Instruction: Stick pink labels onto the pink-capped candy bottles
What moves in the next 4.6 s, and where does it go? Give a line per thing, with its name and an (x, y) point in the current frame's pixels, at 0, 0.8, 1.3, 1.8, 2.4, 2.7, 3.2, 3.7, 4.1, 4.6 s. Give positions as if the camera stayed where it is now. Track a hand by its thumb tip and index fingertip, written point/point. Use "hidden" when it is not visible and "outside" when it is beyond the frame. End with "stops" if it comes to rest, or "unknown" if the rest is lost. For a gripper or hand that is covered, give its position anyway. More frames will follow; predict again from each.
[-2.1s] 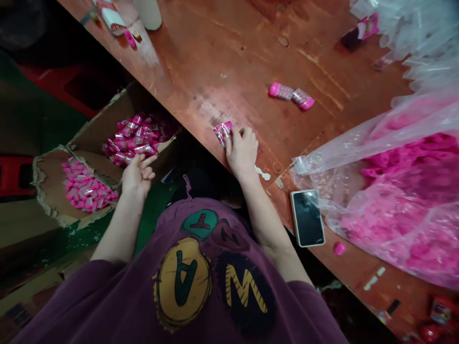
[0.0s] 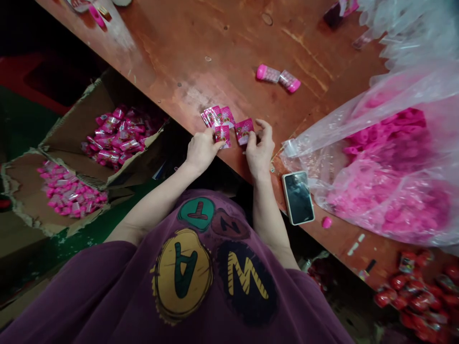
pink-capped candy bottle: (268, 74) (268, 74) (264, 75) (263, 150) (247, 177) (247, 179) (252, 177) (244, 179) (242, 181) (241, 179)
pink sleeve label: (244, 131) (252, 123) (233, 119) (229, 147) (242, 159) (241, 161) (234, 162) (234, 161) (235, 163) (238, 163)
right hand: (250, 130)/(253, 122) (261, 127)/(258, 119) (258, 71)/(268, 70) (265, 144)/(258, 141) (256, 177)/(251, 167) (253, 180)/(253, 168) (258, 179)/(248, 169) (240, 183)/(247, 168) (234, 186)/(246, 169) (238, 186)/(246, 167)

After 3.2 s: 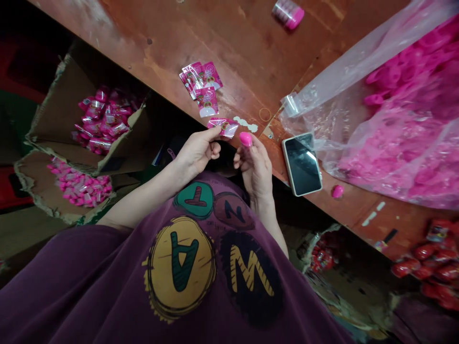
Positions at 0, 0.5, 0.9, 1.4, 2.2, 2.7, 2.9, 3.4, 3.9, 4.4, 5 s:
pink-capped candy bottle: (246, 143) (236, 146) (235, 149) (233, 147) (232, 146) (226, 147) (225, 146) (223, 146) (221, 147) (221, 147) (226, 147)
pink sleeve label: (223, 127) (221, 126) (223, 126) (226, 126) (224, 126) (219, 128) (216, 129) (216, 126) (212, 128) (214, 128) (219, 128)
left hand: (229, 124)/(224, 133) (230, 122)/(223, 136) (240, 132)/(227, 146) (239, 132)/(230, 149) (237, 138)/(228, 152) (231, 131)/(221, 148) (230, 135)/(220, 150) (227, 136)/(220, 145) (225, 137)/(219, 148) (229, 137)/(218, 149) (229, 138)/(223, 150)
right hand: (252, 143)/(242, 135) (231, 151)/(239, 133) (225, 155)/(238, 135) (229, 155)/(239, 133) (231, 149)/(231, 132) (218, 153)/(230, 132) (219, 151)/(227, 132) (214, 155)/(226, 131) (216, 153)/(223, 132) (215, 154)/(223, 133) (220, 153)/(228, 134)

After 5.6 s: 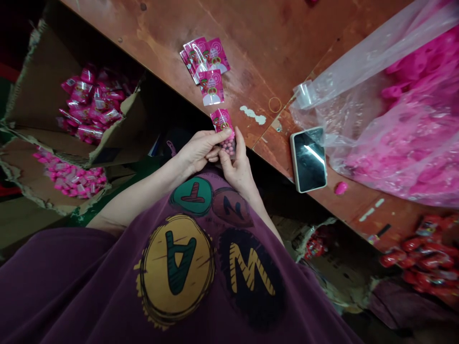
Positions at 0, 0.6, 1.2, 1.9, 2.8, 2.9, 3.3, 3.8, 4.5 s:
pink-capped candy bottle: (228, 142) (229, 142) (229, 144) (219, 144) (226, 152) stops
pink sleeve label: (222, 121) (222, 122) (220, 125) (210, 125) (216, 136) (217, 136) (217, 130) (216, 130) (213, 133)
left hand: (238, 126)/(225, 140) (236, 133)/(231, 145) (234, 136)/(221, 149) (228, 129)/(217, 144) (221, 118)/(209, 133) (221, 118)/(207, 134) (227, 125)/(219, 141) (230, 137)/(223, 149) (231, 135)/(222, 149)
right hand: (221, 149)/(233, 126) (223, 148)/(232, 125) (224, 153)/(227, 129) (215, 151)/(223, 126) (226, 157)/(226, 139) (228, 156)/(226, 140) (227, 153)/(228, 139) unknown

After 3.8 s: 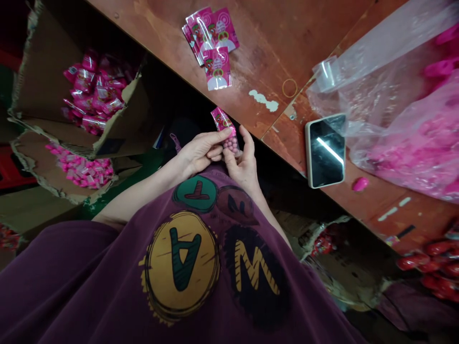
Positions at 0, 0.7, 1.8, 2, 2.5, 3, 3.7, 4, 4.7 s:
left hand: (236, 127)/(228, 140) (237, 125)/(228, 140) (239, 124)/(229, 140) (238, 124)/(227, 141) (236, 127)/(230, 144) (234, 117)/(227, 138) (230, 118)/(237, 134) (234, 123)/(232, 144) (236, 128)/(228, 142)

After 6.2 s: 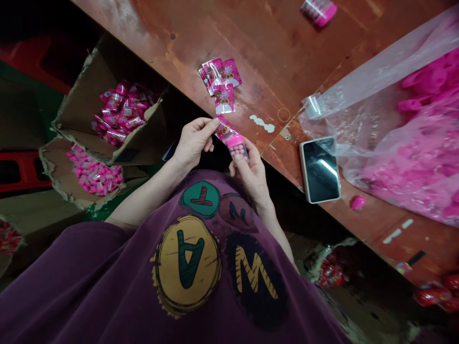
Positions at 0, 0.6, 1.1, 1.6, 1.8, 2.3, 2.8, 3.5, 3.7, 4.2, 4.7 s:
pink-capped candy bottle: (237, 149) (242, 152) (241, 155) (248, 154) (254, 150) (249, 155) (247, 157) (245, 157) (244, 155) (245, 154) (246, 149)
pink sleeve label: (224, 130) (232, 128) (229, 129) (230, 133) (234, 134) (237, 133) (238, 133) (240, 134) (240, 133) (241, 133) (244, 140)
left hand: (226, 115)/(216, 128) (238, 124)/(228, 140) (238, 127)/(229, 145) (235, 131)/(229, 144) (237, 133)/(234, 140) (243, 129)/(240, 142) (252, 138)/(250, 152) (252, 139)/(244, 154) (253, 140)/(244, 153) (253, 139)/(245, 154) (257, 149)/(247, 160)
right hand: (235, 153)/(238, 137) (239, 157)/(243, 138) (236, 164)/(242, 146) (256, 159)/(247, 147) (256, 163)/(258, 149) (243, 168)/(249, 153) (238, 169)/(245, 154) (244, 167)/(253, 154) (244, 166)/(252, 153) (248, 163)/(254, 153) (247, 160)/(254, 150)

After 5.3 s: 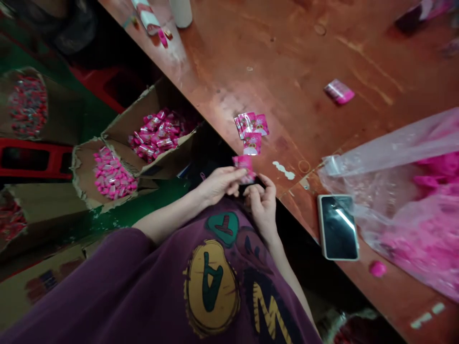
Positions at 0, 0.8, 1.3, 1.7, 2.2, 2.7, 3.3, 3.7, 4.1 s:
pink-capped candy bottle: (339, 92) (339, 92) (339, 92) (326, 94) (300, 158) (275, 183) (272, 192) (278, 196) (274, 197)
pink sleeve label: (252, 144) (247, 164) (265, 156) (265, 150) (257, 151) (260, 162) (263, 170) (265, 175) (267, 173)
left hand: (247, 165)/(242, 174) (252, 164)/(243, 174) (276, 149)/(260, 164) (276, 146)/(256, 162) (264, 149)/(256, 162) (269, 161)/(257, 177) (273, 171)/(260, 186) (273, 173)/(262, 187) (271, 177)/(261, 188)
right hand: (251, 185)/(256, 175) (252, 172)/(249, 172) (277, 163)/(272, 160) (316, 87)/(325, 89) (293, 162)/(306, 141) (283, 189)/(291, 174) (260, 198)/(281, 183) (289, 200)/(282, 189) (287, 199)/(276, 192)

